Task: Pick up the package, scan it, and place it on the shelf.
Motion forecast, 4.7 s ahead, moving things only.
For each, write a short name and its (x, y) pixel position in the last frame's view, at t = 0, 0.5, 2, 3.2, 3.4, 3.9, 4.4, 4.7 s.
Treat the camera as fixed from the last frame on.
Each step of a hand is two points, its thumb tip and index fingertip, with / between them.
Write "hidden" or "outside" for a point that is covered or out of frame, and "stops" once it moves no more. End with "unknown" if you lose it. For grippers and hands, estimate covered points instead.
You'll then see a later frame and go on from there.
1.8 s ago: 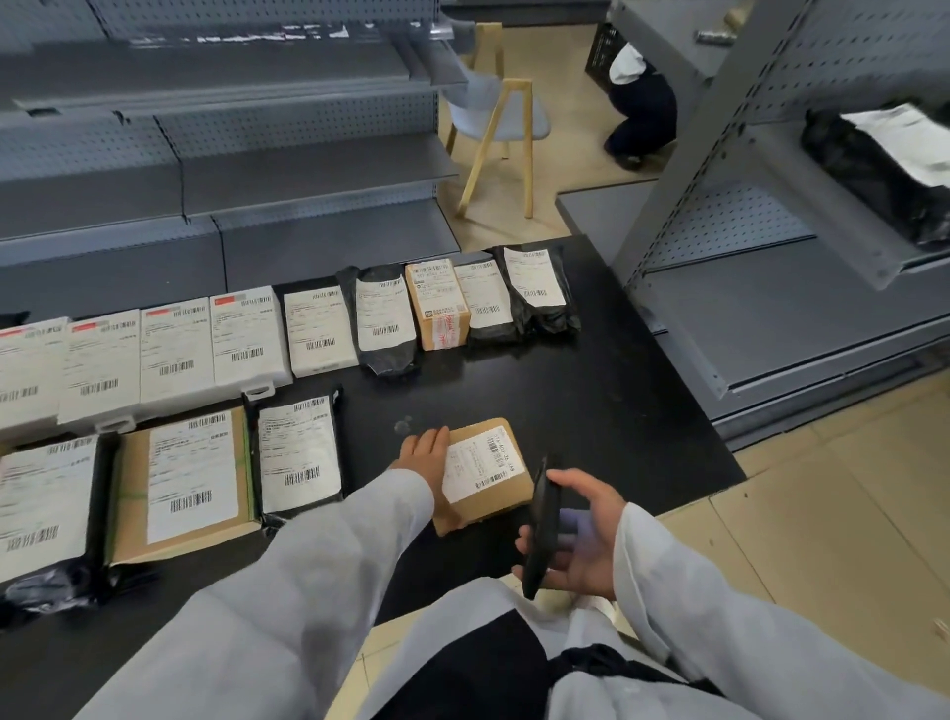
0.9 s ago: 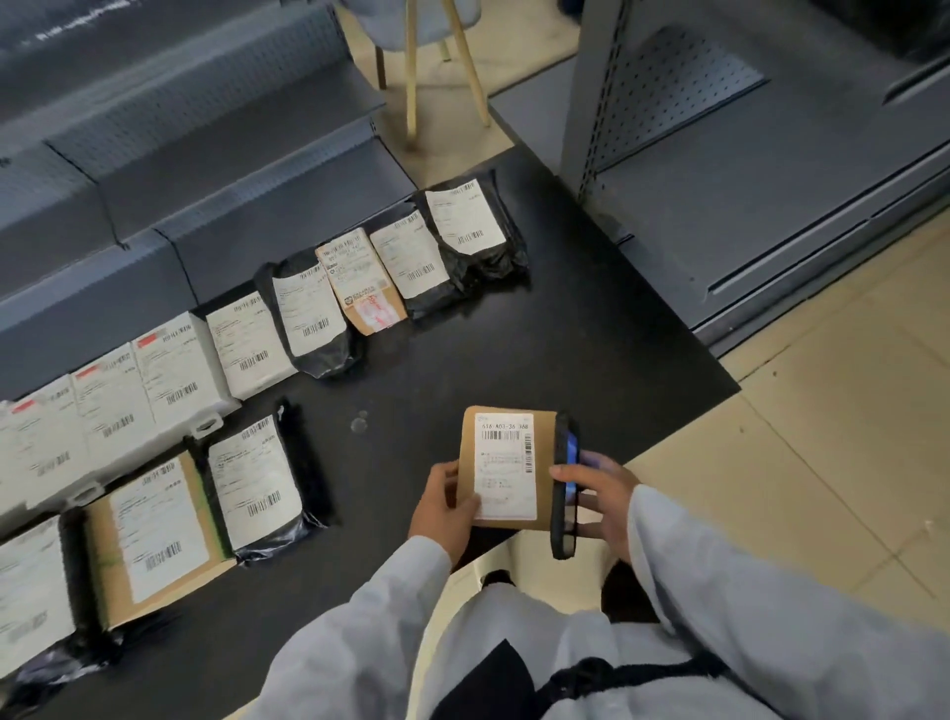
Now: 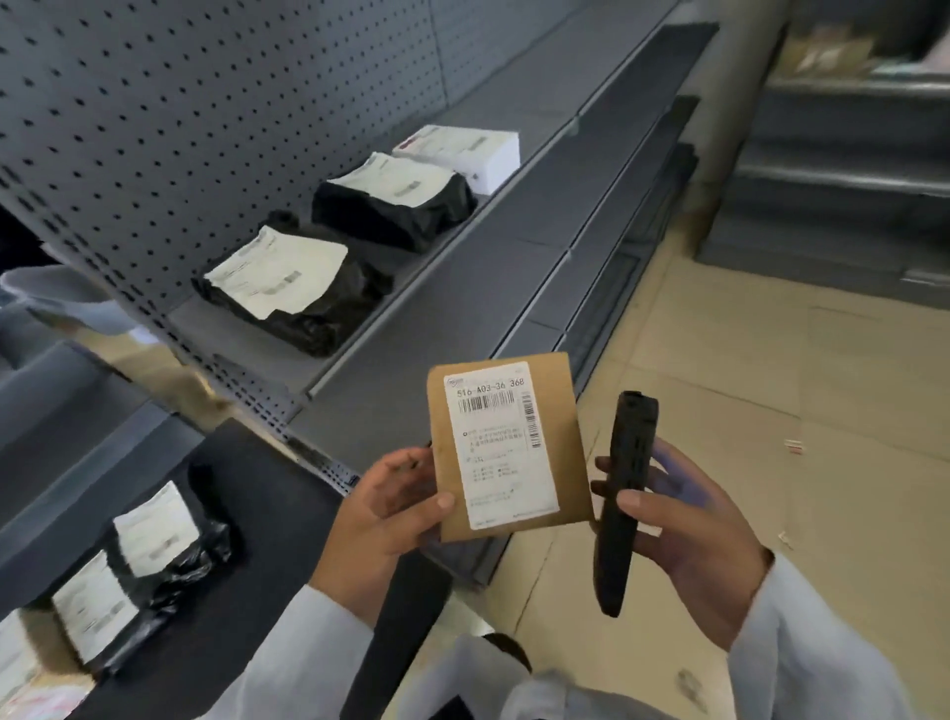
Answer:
small brown cardboard box: (508, 445) (669, 214) outside (568, 42) (558, 56) (573, 30) hidden hidden
black handheld scanner: (625, 500) (751, 269) (627, 46) (586, 89) (585, 91) (604, 47) (604, 206) (591, 345)
left hand: (449, 504)/(439, 464) (590, 302)/(586, 270) (557, 99)/(550, 97) (552, 151)/(518, 126) (552, 150)/(517, 125) (576, 152)/(548, 127) (630, 285)/(591, 305) (658, 443)/(617, 461)
right hand: (636, 526)/(605, 432) (767, 250)/(740, 242) (652, 27)/(593, 50) (589, 90)/(563, 78) (586, 94)/(565, 77) (619, 56)/(577, 40) (625, 206)/(564, 211) (625, 335)/(530, 366)

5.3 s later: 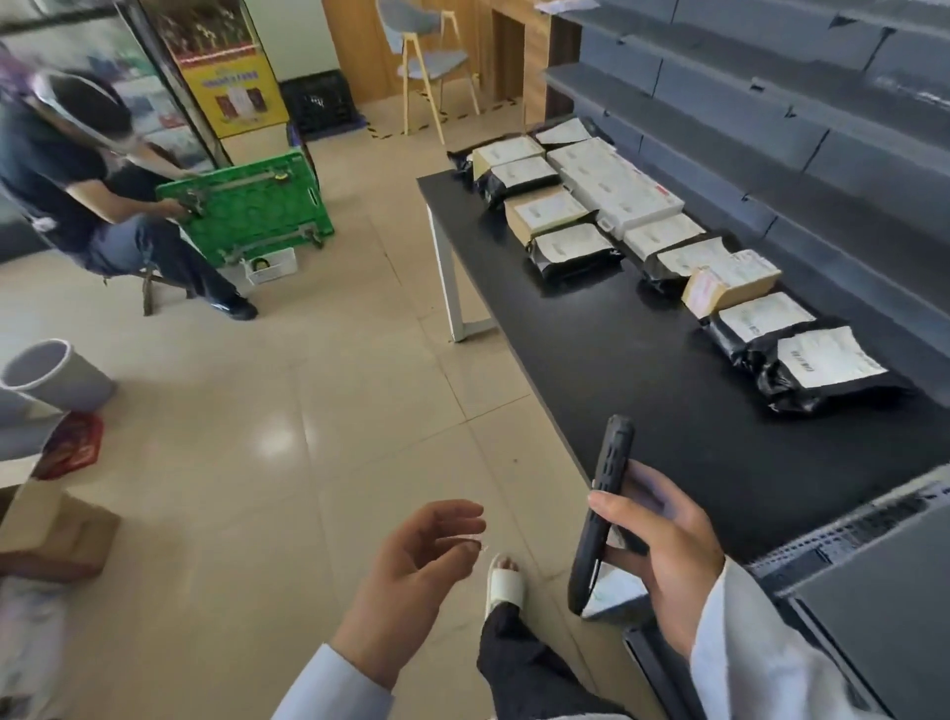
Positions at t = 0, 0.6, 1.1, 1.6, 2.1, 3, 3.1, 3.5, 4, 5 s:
black plastic mailer with white label: (574, 249) (574, 249) (574, 249) (576, 244) (575, 261) (621, 350) (624, 348) (619, 344) stops
black handheld scanner: (600, 512) (545, 296) (592, 244) (569, 245) (581, 262) (618, 357) (618, 347) (573, 334) (572, 311) (584, 340)
left hand: (480, 557)/(482, 519) (477, 309)/(491, 300) (527, 253)/(542, 244) (551, 263)/(576, 253) (547, 286)/(580, 269) (565, 356)/(613, 367) (565, 352)/(615, 364) (547, 334)/(591, 331) (542, 328)/(576, 332) (595, 320)/(615, 316)
right hand: (590, 504)/(597, 471) (538, 283)/(550, 275) (595, 227)/(611, 234) (574, 231)/(590, 241) (589, 246)/(605, 259) (632, 327)/(650, 353) (621, 322)/(642, 339) (566, 305)/(583, 337) (573, 297)/(584, 317) (587, 316)/(617, 355)

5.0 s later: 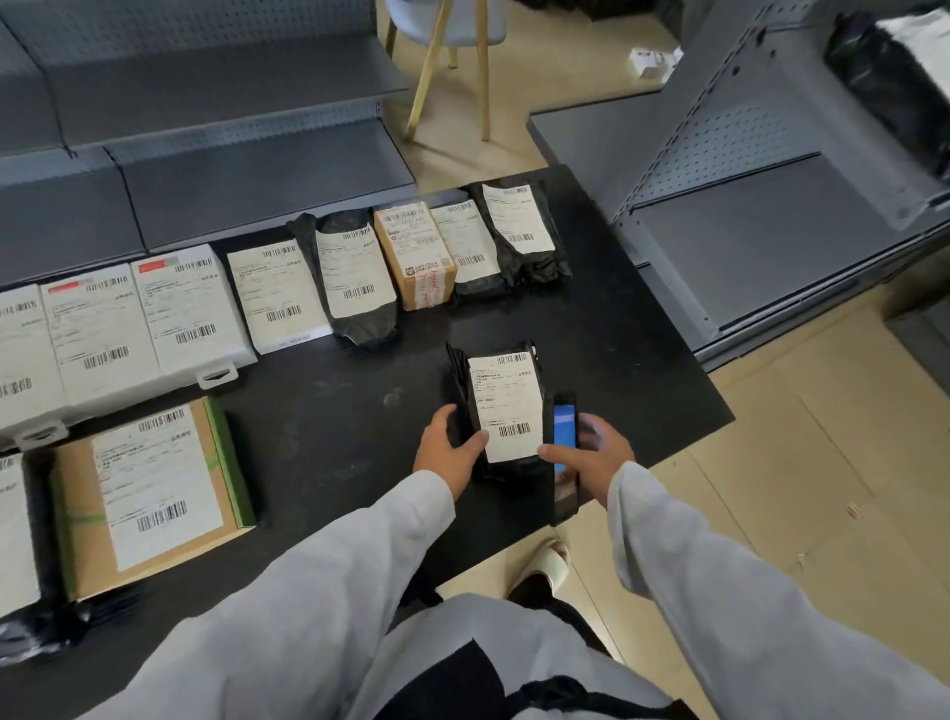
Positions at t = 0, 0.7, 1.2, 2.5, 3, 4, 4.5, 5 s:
black plastic mailer with white label: (503, 408) (519, 393) (790, 380) outside outside outside outside outside
black handheld scanner: (564, 456) (563, 419) (885, 451) outside outside outside outside outside
left hand: (484, 432)/(455, 403) (494, 428)/(499, 389) (738, 412)/(752, 349) outside outside outside outside outside
right hand: (536, 448)/(571, 416) (549, 411)/(558, 389) (914, 448)/(858, 396) outside outside outside outside outside

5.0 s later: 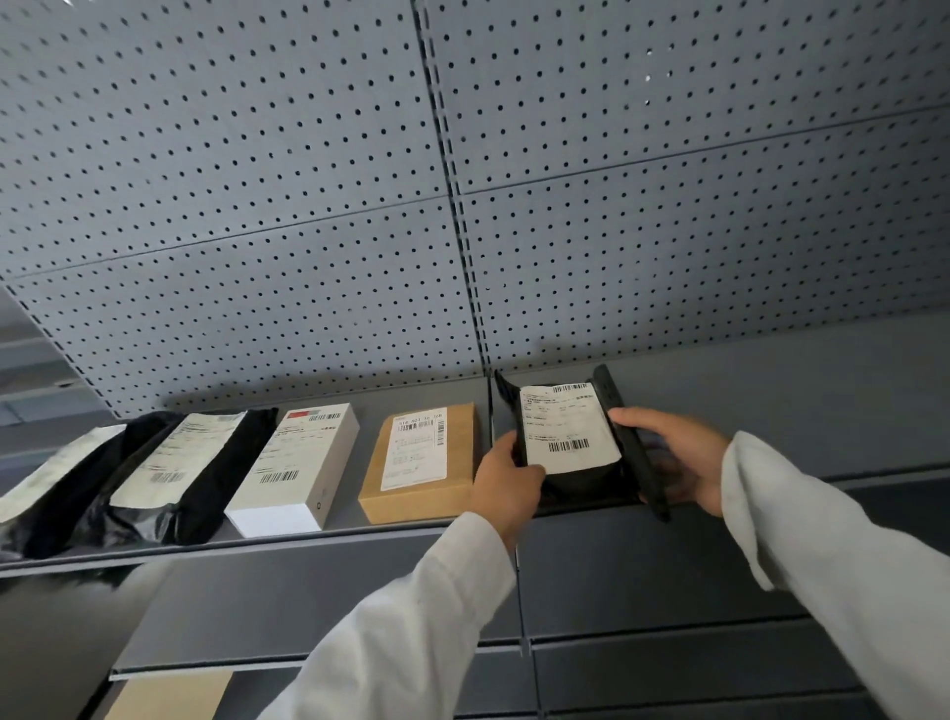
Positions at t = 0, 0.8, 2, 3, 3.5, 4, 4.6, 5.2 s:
black handheld scanner: (631, 442) (446, 495) outside outside outside outside outside outside
left hand: (537, 471)/(537, 433) (313, 526)/(318, 474) outside outside outside outside outside outside
right hand: (607, 412)/(600, 441) (426, 466)/(431, 461) outside outside outside outside outside outside

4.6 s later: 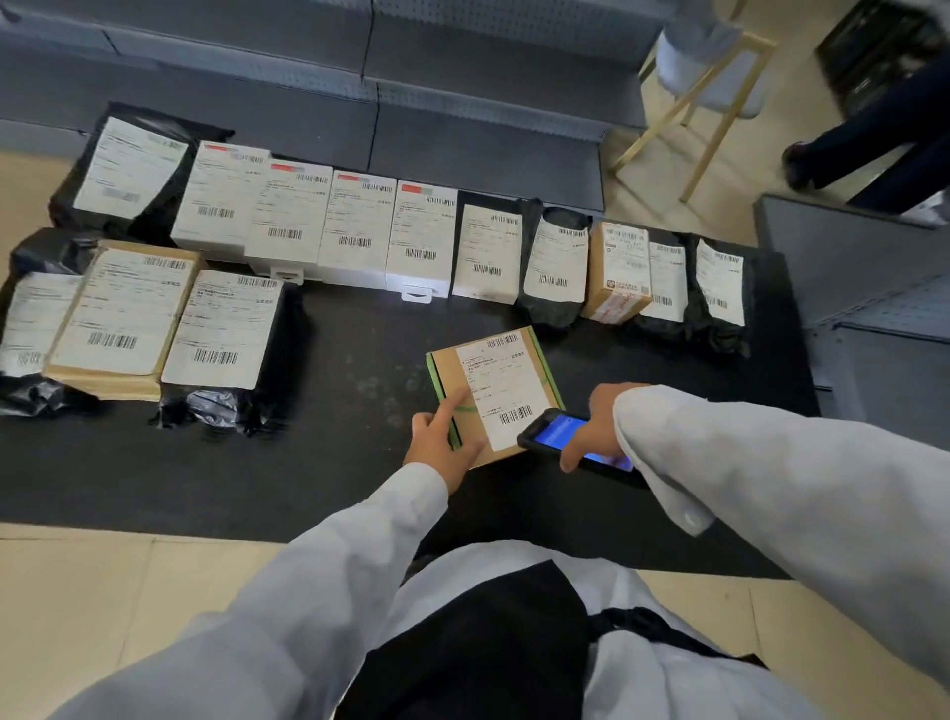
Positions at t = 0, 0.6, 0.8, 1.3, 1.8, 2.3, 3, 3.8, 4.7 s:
cardboard box with green edges: (493, 395) (496, 396) (499, 395) (502, 396) (529, 416) (536, 419) (749, 467) outside outside
black handheld scanner: (583, 445) (594, 445) (603, 448) (602, 450) (604, 457) (606, 458) (816, 542) outside outside
left hand: (474, 439)/(464, 388) (476, 439)/(465, 387) (475, 440)/(464, 388) (477, 438)/(466, 387) (486, 448)/(468, 379) (483, 451)/(468, 413) (646, 471)/(645, 435) outside outside
right hand: (560, 463)/(600, 433) (578, 457)/(601, 423) (592, 456)/(603, 434) (589, 459)/(595, 434) (577, 453)/(605, 464) (601, 446)/(598, 438) (849, 528)/(782, 498) outside outside

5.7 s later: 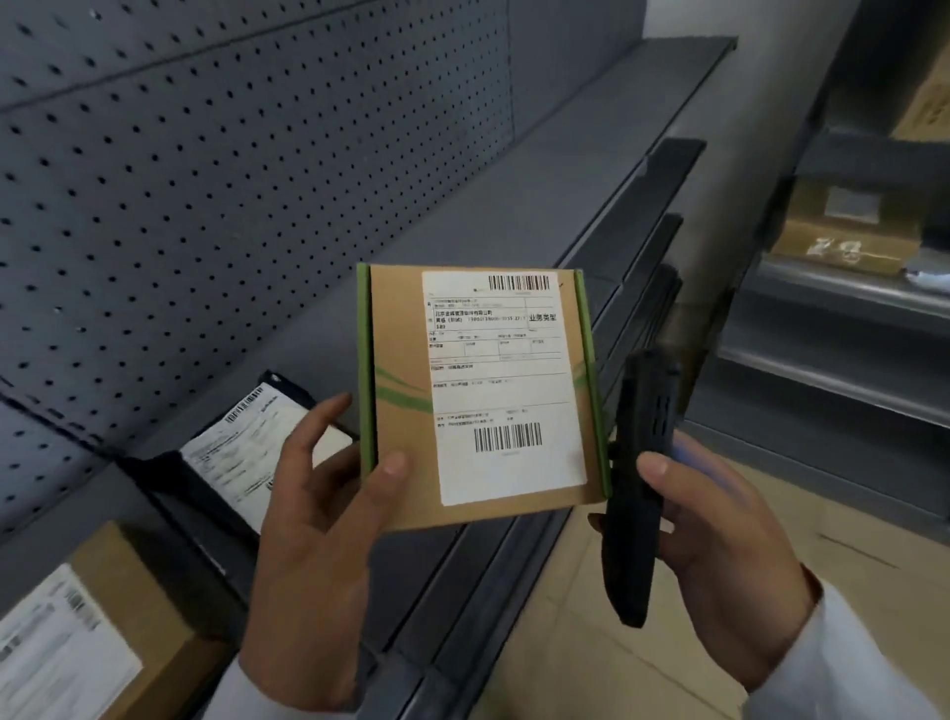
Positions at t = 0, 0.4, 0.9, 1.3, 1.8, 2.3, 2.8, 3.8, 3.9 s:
cardboard box with green edges: (482, 393) (387, 305) (386, 290) (452, 272) (485, 255) (478, 263) (524, 254) hidden hidden
black handheld scanner: (640, 487) (521, 341) (493, 289) (519, 267) (536, 260) (535, 274) (608, 295) hidden hidden
left hand: (399, 461)/(358, 395) (332, 384)/(301, 340) (356, 378)/(322, 356) (410, 378)/(376, 356) (411, 386)/(385, 369) (411, 383)/(385, 366) (457, 421)/(424, 401) unknown
right hand: (667, 477)/(614, 410) (519, 333)/(495, 323) (494, 281)/(460, 295) (527, 249)/(484, 287) (532, 252)/(512, 260) (533, 259)/(496, 271) (647, 268)/(542, 296) unknown

